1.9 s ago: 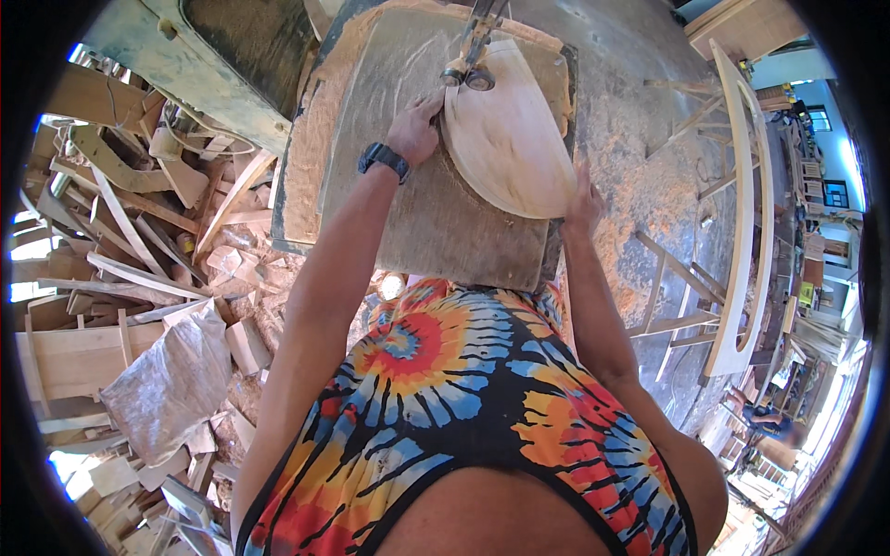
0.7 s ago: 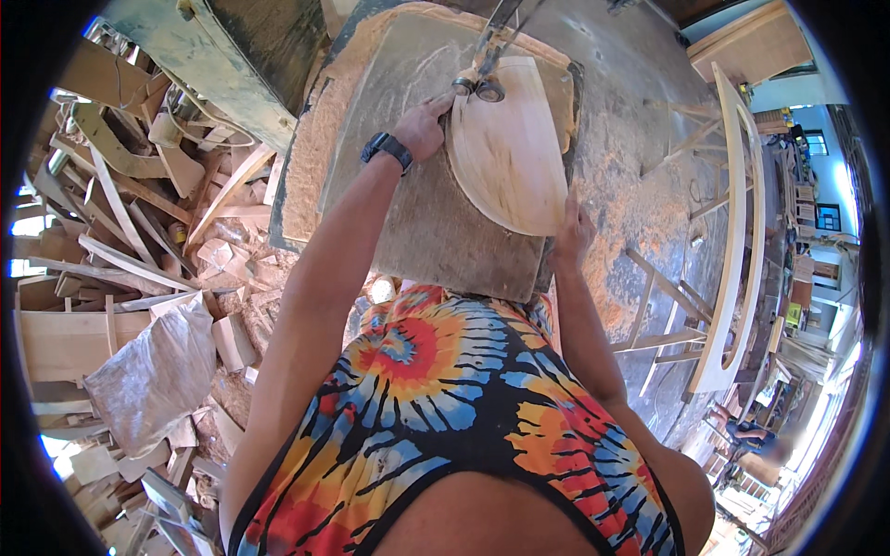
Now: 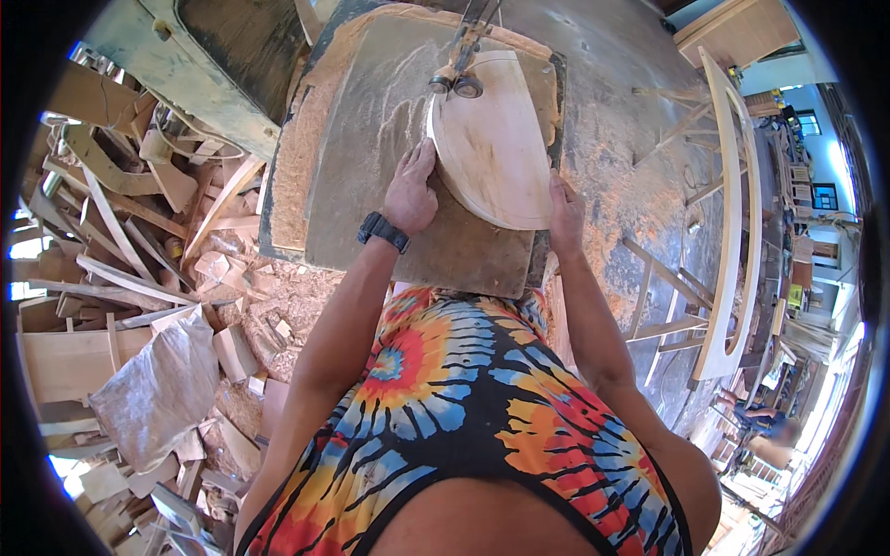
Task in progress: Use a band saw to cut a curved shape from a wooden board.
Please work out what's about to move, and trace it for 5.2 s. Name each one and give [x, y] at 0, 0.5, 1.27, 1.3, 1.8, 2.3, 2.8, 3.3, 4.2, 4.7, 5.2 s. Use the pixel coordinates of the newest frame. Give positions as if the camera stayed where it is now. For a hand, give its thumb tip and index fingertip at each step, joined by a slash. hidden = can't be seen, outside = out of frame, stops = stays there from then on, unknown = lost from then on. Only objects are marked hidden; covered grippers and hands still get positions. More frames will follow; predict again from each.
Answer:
left hand: [423, 189]/[429, 140] [420, 185]/[427, 137] [418, 186]/[428, 137] [417, 187]/[428, 138] [419, 180]/[431, 136] [418, 175]/[429, 132] [417, 169]/[429, 127] [416, 170]/[431, 124] [414, 159]/[430, 116] [416, 151]/[429, 112] [415, 147]/[430, 109]
right hand: [552, 180]/[542, 176] [551, 180]/[541, 175] [549, 180]/[539, 176] [549, 181]/[540, 176] [553, 172]/[545, 167] [551, 171]/[544, 169] [549, 171]/[542, 169] [547, 173]/[541, 170] [541, 174]/[538, 172] [536, 174]/[535, 172] [533, 174]/[535, 171]

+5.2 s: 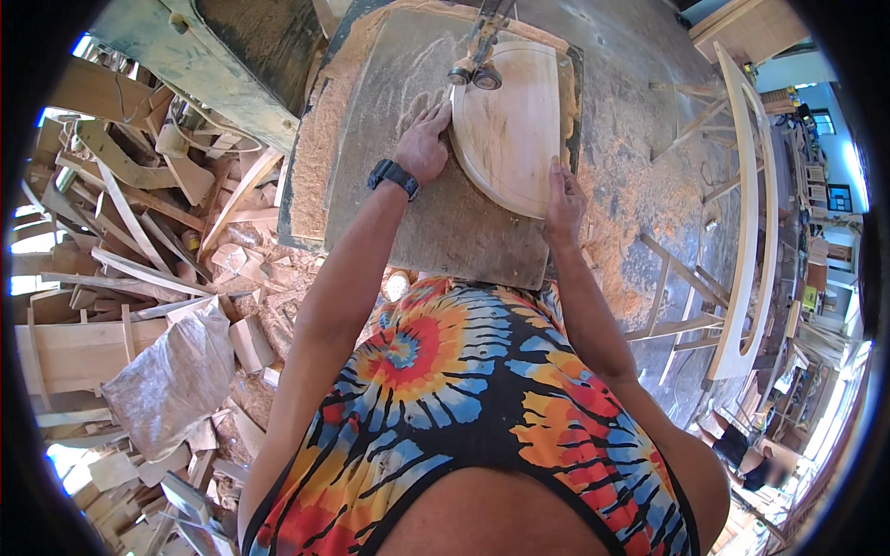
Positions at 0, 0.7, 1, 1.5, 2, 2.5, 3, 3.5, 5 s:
left hand: [436, 139]/[451, 100] [433, 132]/[454, 95] [431, 133]/[455, 92] [435, 126]/[454, 90] [438, 172]/[448, 127] [435, 169]/[447, 123] [434, 163]/[447, 118] unknown
right hand: [554, 167]/[555, 164] [552, 166]/[549, 163] [549, 166]/[548, 162] [548, 164]/[550, 159] [550, 149]/[558, 142] [545, 145]/[558, 140] stops

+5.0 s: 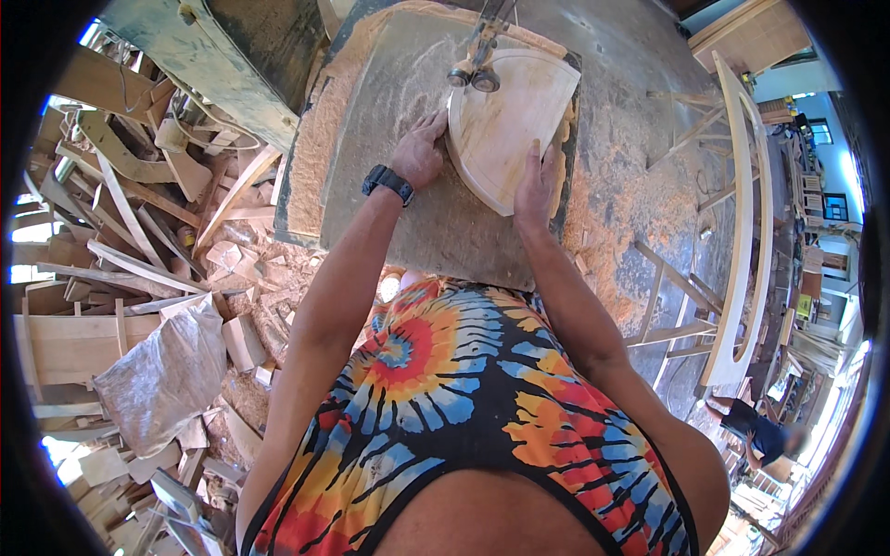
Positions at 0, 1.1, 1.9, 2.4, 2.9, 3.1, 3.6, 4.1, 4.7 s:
left hand: [431, 151]/[449, 107] [426, 147]/[446, 108] [425, 142]/[447, 102] [428, 137]/[447, 98] [428, 133]/[448, 95] [426, 132]/[444, 96] [428, 163]/[448, 117] [428, 160]/[446, 113] [427, 156]/[444, 111]
right hand: [533, 147]/[548, 146] [534, 145]/[548, 146] [531, 140]/[547, 146] [528, 140]/[547, 145] [528, 137]/[543, 144] [527, 141]/[539, 142] [536, 128]/[551, 134] stops

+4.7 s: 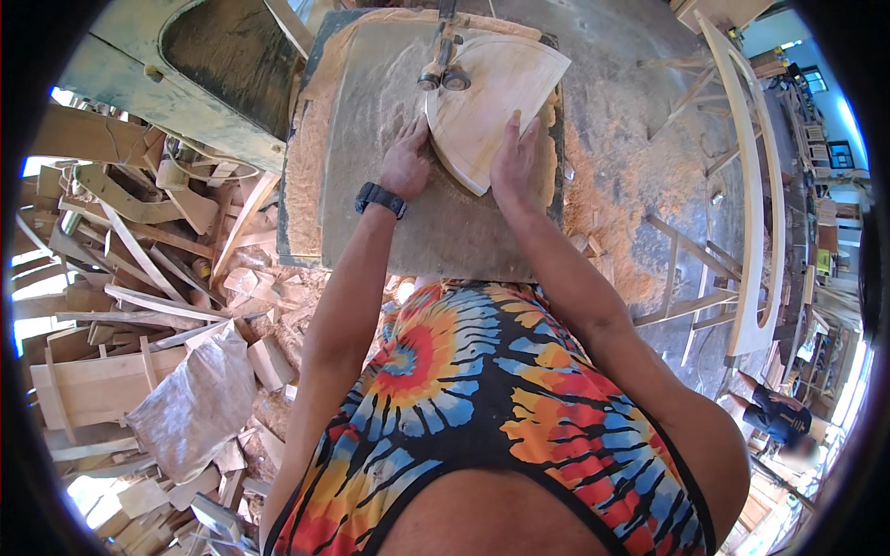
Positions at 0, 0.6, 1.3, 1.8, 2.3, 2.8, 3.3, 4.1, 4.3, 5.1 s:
left hand: [418, 160]/[427, 113] [417, 154]/[427, 108] [417, 148]/[429, 101] [431, 183]/[429, 132] [477, 192]/[436, 135] [473, 193]/[432, 133] unknown
right hand: [513, 115]/[537, 120] [515, 114]/[538, 121] [513, 115]/[537, 122] [556, 69]/[588, 67] [540, 53]/[557, 44] [540, 49]/[557, 44] [552, 50]/[557, 41] [550, 53]/[558, 45] [534, 54]/[547, 46] [542, 46]/[542, 39]

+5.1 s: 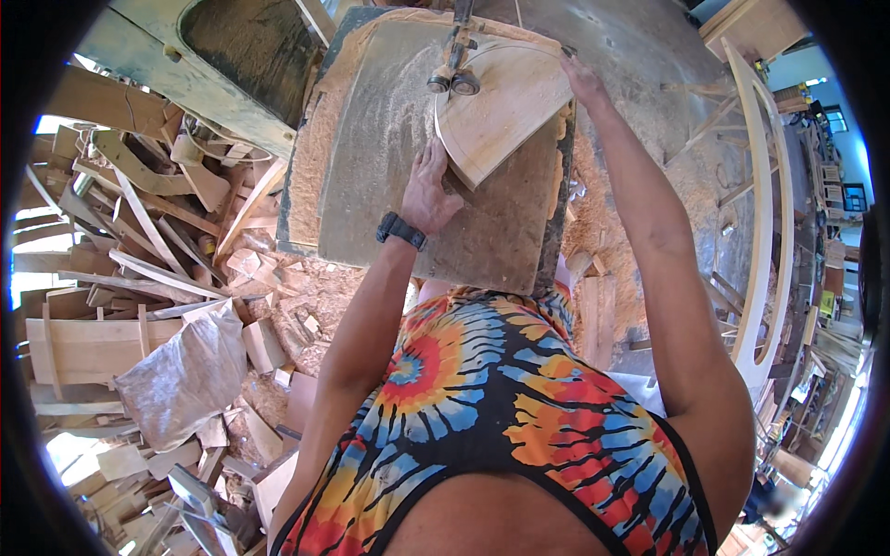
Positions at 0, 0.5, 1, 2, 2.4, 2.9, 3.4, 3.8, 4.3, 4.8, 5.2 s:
left hand: [455, 197]/[440, 135] [457, 198]/[441, 135] [452, 194]/[442, 131] [448, 182]/[441, 124] [448, 186]/[439, 130] [450, 183]/[441, 123] [449, 182]/[443, 122] [451, 179]/[444, 119] [449, 181]/[444, 120] [451, 174]/[446, 117] [450, 168]/[443, 112]
right hand: [561, 59]/[562, 52] [566, 63]/[563, 56] [569, 62]/[575, 57] [576, 67]/[586, 67] unknown

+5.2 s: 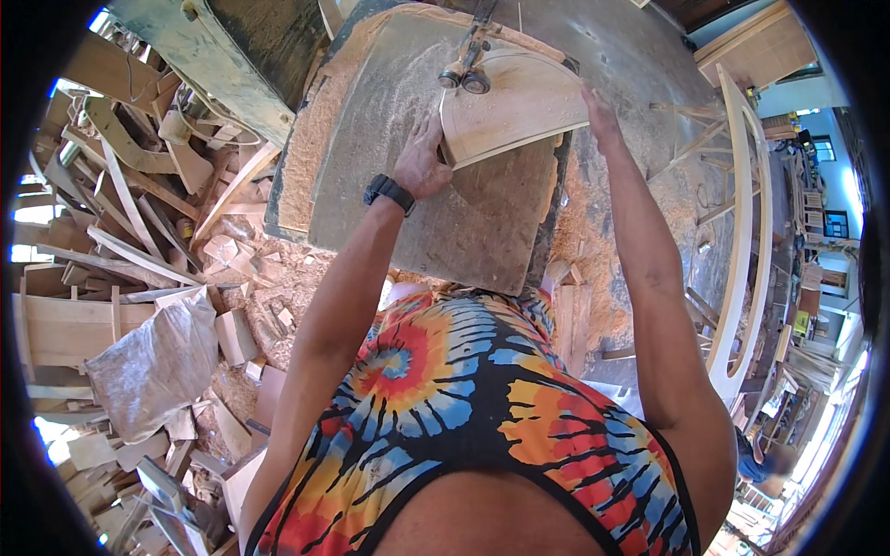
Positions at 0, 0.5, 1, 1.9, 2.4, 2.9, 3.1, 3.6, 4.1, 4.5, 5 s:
left hand: [447, 165]/[446, 109] [446, 168]/[445, 108] [447, 162]/[447, 107] [445, 160]/[447, 108] [439, 155]/[448, 104] [438, 155]/[446, 105] [442, 152]/[450, 104] [439, 148]/[449, 98] [433, 140]/[448, 97] [427, 137]/[449, 93] [436, 143]/[451, 102]
right hand: [582, 85]/[595, 90] [583, 88]/[595, 92] [585, 92]/[597, 94] [589, 99]/[597, 102] [589, 100]/[599, 104] [591, 99]/[597, 103] [592, 98]/[596, 102] [593, 100]/[599, 105] [593, 105]/[599, 107] unknown

